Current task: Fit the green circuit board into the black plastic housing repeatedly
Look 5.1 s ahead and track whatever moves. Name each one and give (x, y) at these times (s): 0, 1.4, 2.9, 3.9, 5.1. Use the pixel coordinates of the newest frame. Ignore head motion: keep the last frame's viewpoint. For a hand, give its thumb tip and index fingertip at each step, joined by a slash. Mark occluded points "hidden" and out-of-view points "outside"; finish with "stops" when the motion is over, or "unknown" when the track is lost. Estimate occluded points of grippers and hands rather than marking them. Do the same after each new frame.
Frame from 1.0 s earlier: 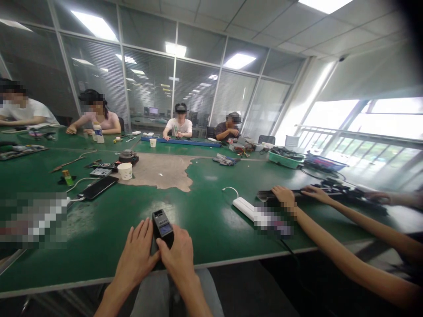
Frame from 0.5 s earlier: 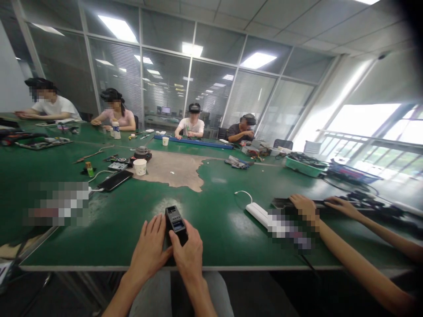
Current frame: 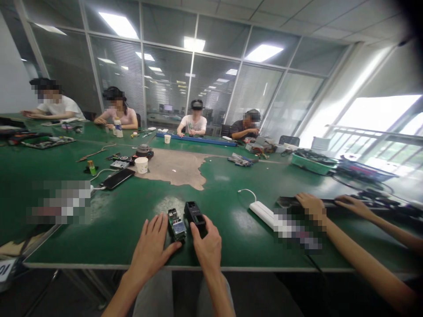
black plastic housing: (196, 218) (177, 220) (191, 210) (190, 211) (175, 223)
right hand: (195, 224)/(203, 216) (177, 230)/(183, 218) (191, 221)/(197, 211) (193, 222)/(198, 214) (174, 232)/(188, 216)

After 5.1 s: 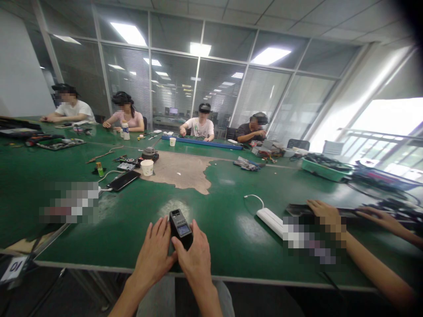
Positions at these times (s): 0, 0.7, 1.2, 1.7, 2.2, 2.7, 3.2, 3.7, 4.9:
black plastic housing: (180, 227) (197, 218) (197, 224) (191, 218) (181, 227) (182, 230) (182, 227) (199, 221) (189, 219)
left hand: (176, 247)/(173, 221) (182, 248)/(173, 222) (182, 248)/(173, 222) (183, 249)/(172, 222) (179, 248)/(172, 222) (179, 249)/(171, 221) (180, 249)/(172, 220) (183, 250)/(172, 221) (185, 254)/(173, 215)
right hand: (179, 237)/(193, 221) (198, 224)/(204, 215) (196, 234)/(209, 221) (194, 229)/(200, 219) (181, 235)/(187, 222) (182, 240)/(191, 224) (182, 238)/(190, 224) (201, 228)/(210, 216) (192, 231)/(196, 219)

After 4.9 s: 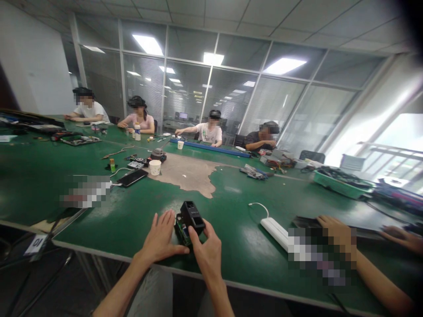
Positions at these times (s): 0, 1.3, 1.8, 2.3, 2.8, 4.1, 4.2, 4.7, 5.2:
black plastic housing: (192, 217) (193, 222) (203, 220) (206, 220) (188, 218) (188, 225) (189, 218) (202, 219) (202, 221)
left hand: (186, 251)/(177, 213) (183, 243)/(175, 210) unknown
right hand: (195, 229)/(199, 219) (193, 231)/(200, 219) (205, 226)/(213, 218) (207, 226)/(212, 218) (191, 226)/(197, 215) (189, 234)/(194, 222) (191, 229)/(197, 218) (204, 225)/(212, 218) (205, 228)/(211, 220)

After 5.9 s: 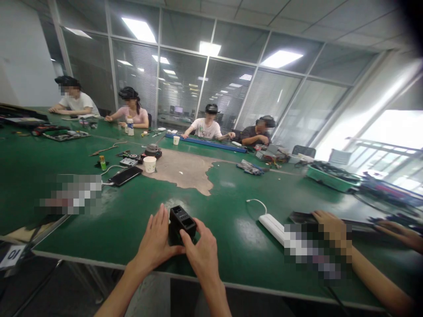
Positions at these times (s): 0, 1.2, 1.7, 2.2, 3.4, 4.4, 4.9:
black plastic housing: (182, 223) (184, 216) (198, 221) (199, 222) (180, 228) (199, 221) (185, 214)
right hand: (187, 231)/(193, 219) (189, 227)/(196, 214) (201, 227)/(208, 218) (202, 228)/(207, 220) (182, 238)/(188, 224) (201, 228)/(210, 219) (191, 223)/(196, 213)

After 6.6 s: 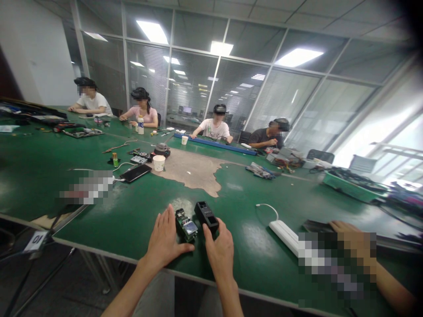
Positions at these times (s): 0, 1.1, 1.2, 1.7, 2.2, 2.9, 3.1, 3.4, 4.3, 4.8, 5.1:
black plastic housing: (207, 218) (185, 221) (185, 220) (185, 224) (185, 220) (215, 224) (215, 223) (209, 219) (183, 225) (184, 226) (186, 218)
left hand: (193, 248)/(173, 206) (188, 241)/(170, 204) (187, 239)/(169, 204) (180, 240)/(170, 205) (185, 242)/(170, 209) (191, 250)/(175, 210) (190, 248)/(174, 211) (189, 247)/(173, 210) (181, 241)/(168, 206) (179, 240)/(167, 206) (185, 245)/(167, 207)
right hand: (208, 226)/(215, 219) (187, 226)/(193, 215) (187, 227)/(193, 216) (185, 234)/(198, 218) (188, 230)/(194, 219) (217, 230)/(229, 222) (215, 231)/(230, 222) (213, 227)/(218, 221) (186, 232)/(192, 222) (185, 235)/(191, 224) (190, 229)/(196, 218)

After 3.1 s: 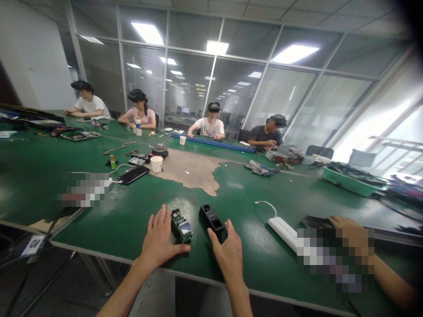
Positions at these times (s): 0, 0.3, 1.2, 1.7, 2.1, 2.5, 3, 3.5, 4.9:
black plastic housing: (212, 222) (206, 218) (179, 225) (181, 226) (182, 218) (206, 222) (203, 223) (179, 221) (193, 211)
left hand: (187, 248)/(171, 211) (186, 247)/(170, 210) (178, 241)/(165, 207) (176, 240)/(164, 206) (182, 245)/(164, 207) (186, 248)/(170, 211) (186, 248)/(170, 213) (180, 244)/(169, 212) (185, 249)/(170, 210)
right hand: (212, 229)/(228, 220) (210, 226)/(215, 219) (183, 232)/(189, 221) (182, 234)/(188, 223) (187, 228)/(193, 217) (206, 229)/(215, 222) (202, 229)/(211, 222) (180, 229)/(188, 217) (195, 223)/(202, 214)

